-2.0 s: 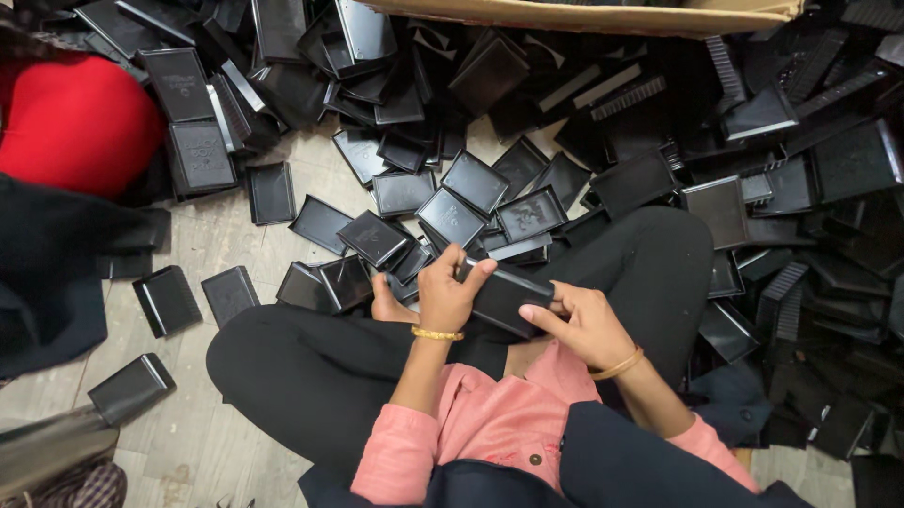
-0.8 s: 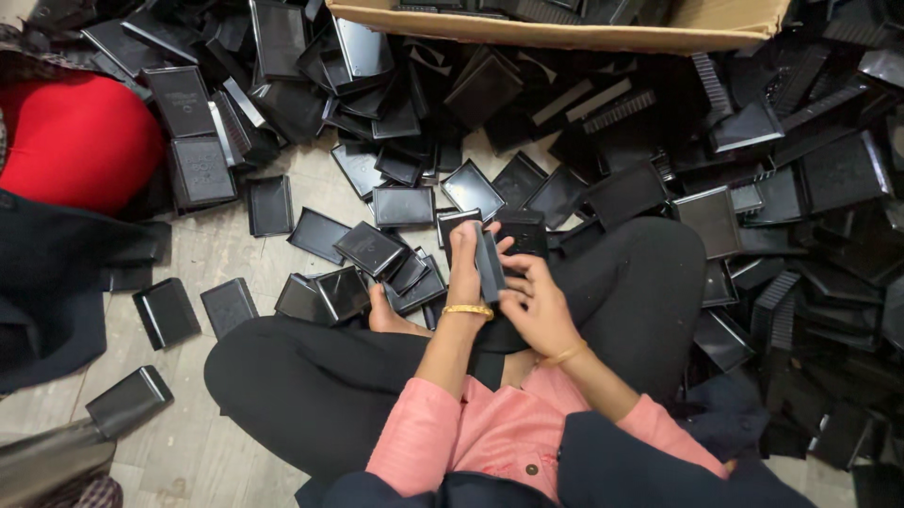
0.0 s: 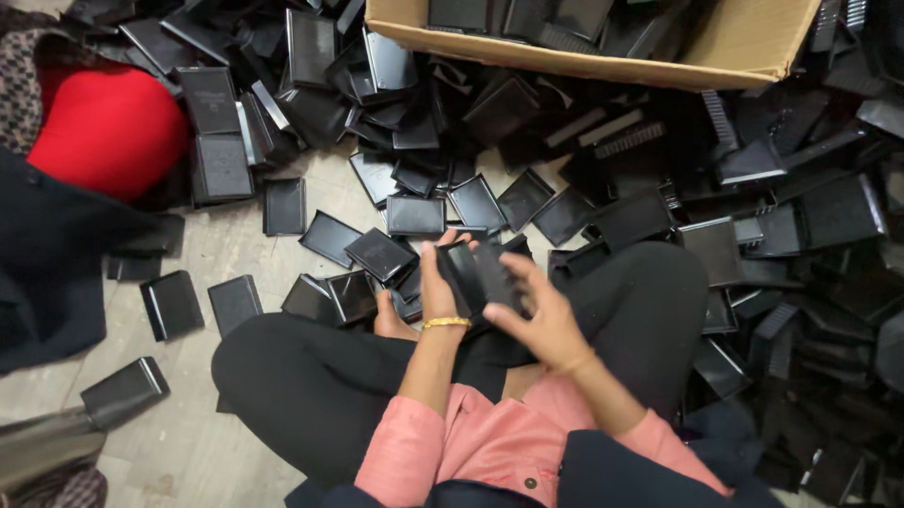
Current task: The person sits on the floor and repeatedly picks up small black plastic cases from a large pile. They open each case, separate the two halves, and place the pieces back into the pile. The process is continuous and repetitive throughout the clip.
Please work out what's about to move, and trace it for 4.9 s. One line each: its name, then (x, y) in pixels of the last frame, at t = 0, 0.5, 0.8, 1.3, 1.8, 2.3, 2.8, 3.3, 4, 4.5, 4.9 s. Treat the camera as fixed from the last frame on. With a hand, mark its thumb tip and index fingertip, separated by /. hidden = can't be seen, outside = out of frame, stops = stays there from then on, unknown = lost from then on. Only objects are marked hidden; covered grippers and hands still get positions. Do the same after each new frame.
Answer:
black plastic case: (480, 278) (490, 302) (481, 304) (553, 175) (637, 24) (637, 24) (637, 24) (637, 24) hidden hidden hidden
black case half: hidden (466, 243) (466, 243) (454, 259) (429, 293) (437, 298) (470, 301) (493, 294) (509, 307) (543, 332) hidden
ribbed black case half: hidden hidden hidden hidden hidden hidden (530, 249) (517, 285) (515, 304) (546, 325) hidden
left hand: (424, 246)/(455, 227) (463, 256)/(476, 258) (447, 252)/(438, 274) (436, 264)/(430, 245) (383, 260)/(414, 247) (392, 264)/(423, 248) (431, 258)/(464, 250) (470, 250)/(501, 231) (490, 263)/(512, 255) (537, 290)/(510, 293) (498, 192)/(509, 178)
right hand: (495, 302)/(515, 249) (500, 311)/(493, 284) (494, 309)/(510, 302) (485, 216)/(476, 209) (507, 247)/(510, 237) (531, 224)/(525, 215) (554, 229)/(546, 220) (517, 325)/(532, 267) (530, 339)/(525, 294) (562, 349)/(560, 332) (729, 327)/(781, 301)

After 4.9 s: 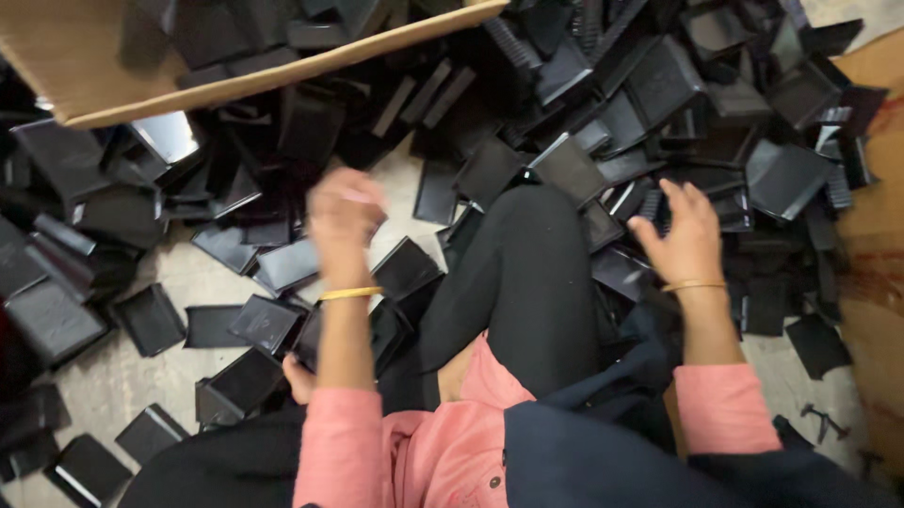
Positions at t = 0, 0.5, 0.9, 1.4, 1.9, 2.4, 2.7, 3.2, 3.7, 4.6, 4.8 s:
embossed black case half: hidden (691, 224) (571, 281) (532, 317) (526, 329) (540, 339) stops
glossy black case half: hidden (448, 221) (406, 259) (543, 119) hidden hidden hidden hidden hidden hidden hidden
black plastic case piece: hidden hidden hidden hidden (451, 228) (427, 241) (429, 275) hidden hidden hidden hidden
ribbed black case half: hidden hidden hidden hidden hidden (600, 260) (463, 262) (568, 254) (545, 253) (456, 275) (466, 286)
black case half: hidden hidden hidden hidden hidden hidden hidden hidden (451, 240) (447, 279) (460, 298)
left hand: (353, 202)/(360, 182) (425, 209)/(429, 190) (386, 229)/(389, 215) (493, 145)/(483, 113) (456, 213)/(464, 199) (430, 230)/(425, 205) (408, 251)/(411, 230) (278, 89)/(270, 74) (436, 247)/(412, 218) (425, 247)/(442, 222) (448, 265)/(435, 266)
right hand: (627, 221)/(657, 178) (722, 232)/(743, 202) (599, 279)/(604, 245) (556, 365)/(576, 300) (560, 361)/(569, 320) (585, 307)/(600, 271) (495, 305)/(487, 263) (586, 275)/(576, 240) (545, 284)/(553, 235) (474, 307)/(473, 263) (491, 309)/(483, 307)

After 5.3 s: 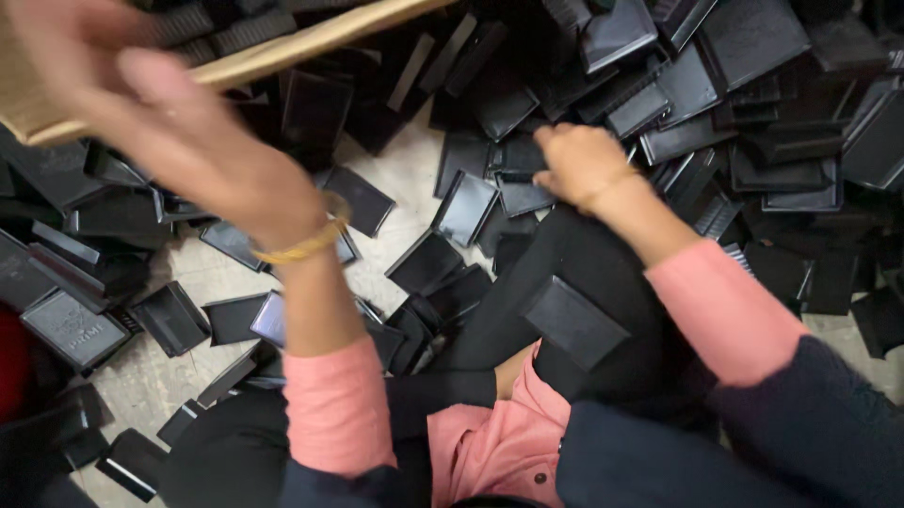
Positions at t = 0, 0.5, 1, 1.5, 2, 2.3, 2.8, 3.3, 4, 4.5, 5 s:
embossed black case half: (576, 322) (576, 322) (576, 322) (576, 322) (576, 322) (558, 291) (464, 237) (473, 258) hidden hidden hidden
black case half: (465, 209) (456, 199) (441, 248) (455, 260) hidden hidden hidden hidden hidden hidden hidden
ribbed black case half: (525, 155) (511, 222) (458, 240) (460, 250) hidden hidden hidden hidden hidden hidden hidden
black case half: hidden hidden hidden hidden (453, 232) (421, 232) (443, 240) (467, 268) hidden hidden hidden
black case half: hidden hidden hidden hidden hidden hidden hidden hidden (444, 250) (356, 240) (395, 250)
ribbed black case half: hidden hidden hidden hidden hidden hidden hidden hidden hidden (464, 216) (412, 246)
left hand: (280, 101)/(264, 75) (446, 232)/(430, 192) (399, 216)/(431, 181) (409, 210)/(400, 240) (454, 222)/(424, 187) (405, 227)/(399, 185) (396, 208)/(431, 178) (428, 208)/(431, 216) (429, 224)/(421, 217) (355, 241)/(323, 201) (353, 228)/(382, 192)
right hand: (535, 178)/(536, 137) (515, 244)/(526, 210) (459, 272)/(466, 206) (488, 274)/(484, 241) (457, 68)/(457, 26) (542, 323)/(541, 246) (453, 273)/(466, 217) (485, 252)/(464, 235) (489, 18)/(497, 26) (481, 235)/(481, 212) (411, 281)/(415, 220)

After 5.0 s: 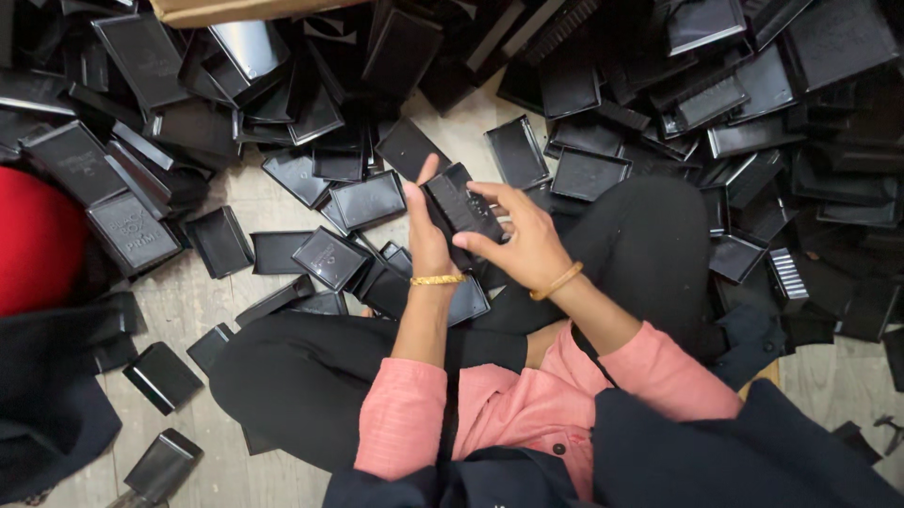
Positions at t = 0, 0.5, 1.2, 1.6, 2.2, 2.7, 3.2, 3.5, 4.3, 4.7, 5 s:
black case half: (444, 214) (467, 230) hidden hidden hidden hidden hidden hidden hidden hidden hidden
black case half: hidden hidden (484, 252) (475, 221) (464, 215) (470, 224) (488, 217) hidden hidden hidden hidden
ribbed black case half: hidden hidden hidden (585, 21) (483, 213) (478, 218) (493, 205) hidden hidden hidden hidden
black case half: (410, 148) (410, 148) (410, 148) (410, 148) (410, 148) (410, 148) (410, 148) (419, 122) (449, 217) (459, 221) (465, 222)
left hand: (408, 185)/(439, 157) (442, 186)/(469, 174) (487, 235)/(467, 204) (462, 199)/(457, 175) (433, 184)/(462, 164) (438, 180)/(470, 167) (437, 170)/(432, 179) (433, 131)/(425, 120) (418, 176)/(447, 155) (433, 176)/(455, 150) (434, 184)/(457, 155)
right hand: (459, 242)/(473, 183) (494, 239)/(487, 214) unknown

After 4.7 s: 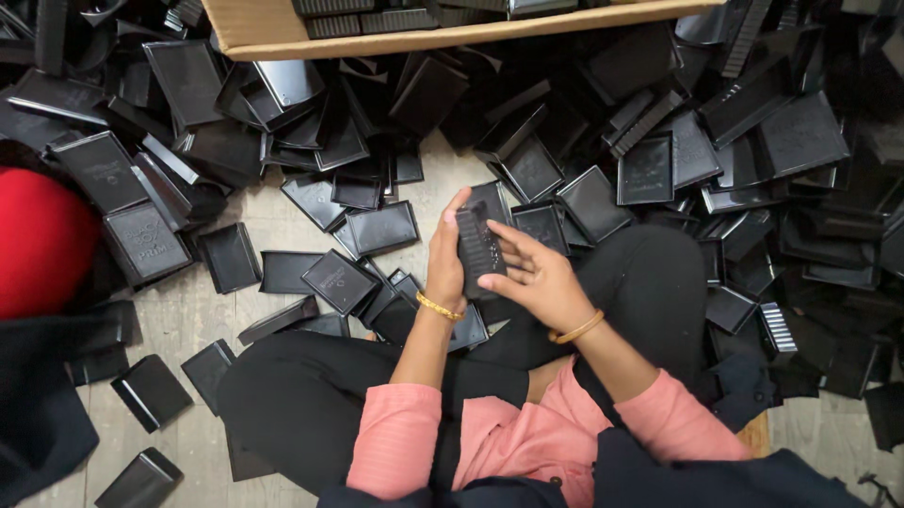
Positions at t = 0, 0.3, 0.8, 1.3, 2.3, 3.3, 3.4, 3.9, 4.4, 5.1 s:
black case half: (468, 254) (474, 255) (482, 271) hidden hidden hidden hidden hidden hidden hidden
black case half: (487, 198) (487, 198) (487, 198) (484, 211) (475, 255) (489, 268) (483, 227) hidden hidden hidden
embossed black case half: (540, 226) (540, 226) (540, 226) (540, 226) (500, 257) (495, 258) (488, 219) hidden hidden hidden
black case half: (381, 227) (381, 227) (381, 227) (381, 227) (381, 227) (381, 227) (381, 227) (385, 221) (505, 252) (494, 260)
ribbed black case half: hidden hidden hidden hidden hidden hidden hidden hidden (528, 212) (496, 251)
left hand: (446, 209)/(467, 187) (446, 217)/(468, 192) (455, 211)/(433, 237) (472, 201)/(448, 201) (438, 217)/(473, 208) (445, 208)/(445, 229) (441, 201)/(441, 206) (415, 228)/(415, 203) (488, 210)/(496, 189) (462, 199)/(455, 223)
right hand: (487, 281)/(495, 218) (483, 288)/(496, 230) (502, 293)/(497, 265) (595, 146)/(593, 116) (501, 272)/(521, 222) (502, 275)/(510, 258) (523, 223)/(542, 221) (656, 138)/(648, 105) (529, 242)/(557, 215) (526, 273)/(517, 251)

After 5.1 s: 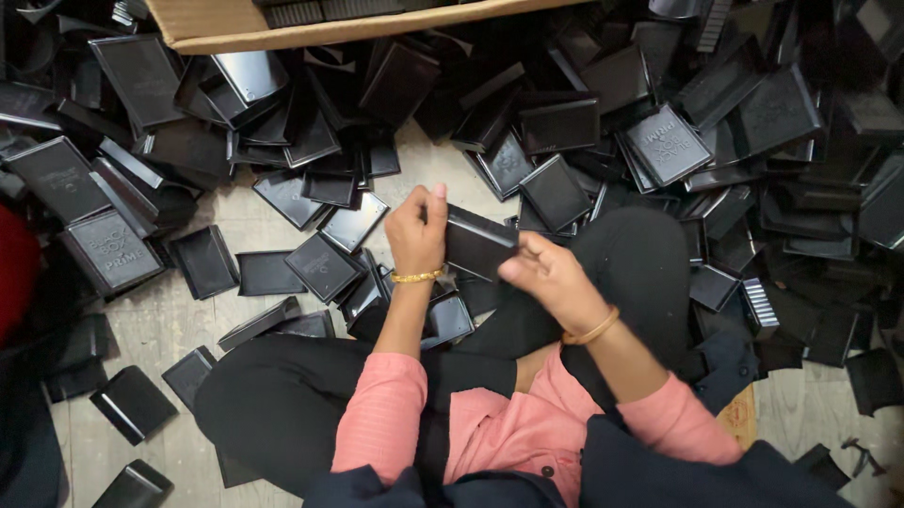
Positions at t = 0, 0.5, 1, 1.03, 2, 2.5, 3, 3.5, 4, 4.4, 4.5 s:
black case half: (475, 250) (580, 14) hidden hidden hidden hidden hidden hidden hidden hidden hidden
ribbed black case half: (480, 240) (597, 8) outside outside hidden hidden hidden hidden hidden hidden hidden
black case half: hidden hidden (488, 164) (476, 173) (459, 263) (483, 267) (517, 56) hidden hidden hidden hidden
ribbed black case half: hidden hidden hidden hidden (478, 254) (486, 256) (521, 48) hidden hidden hidden hidden
black case half: hidden hidden hidden hidden hidden hidden hidden (336, 218) (434, 239) (420, 242) (425, 237)
ribbed black case half: hidden hidden hidden hidden (401, 252) (401, 252) (401, 252) (400, 246) (453, 202) (426, 238) (429, 236)
left hand: (441, 189)/(435, 213) (427, 176)/(435, 176) (496, 187)/(463, 154) (489, 193)/(457, 165) (426, 222)/(455, 197) (465, 214)/(447, 236) (359, 201)/(335, 210) (372, 221)/(295, 191) (382, 203)/(413, 184) (384, 207)/(406, 182) (393, 200)/(414, 183)
right hand: (509, 261)/(499, 240) (655, 36)/(624, 47) (538, 206)/(542, 179) (533, 209)/(540, 177) (482, 292)/(488, 237) (520, 277)/(503, 259) (562, 89)/(564, 98) (394, 252)/(400, 204) (476, 227)/(482, 200) (437, 278)/(441, 229) (448, 271)/(448, 228)

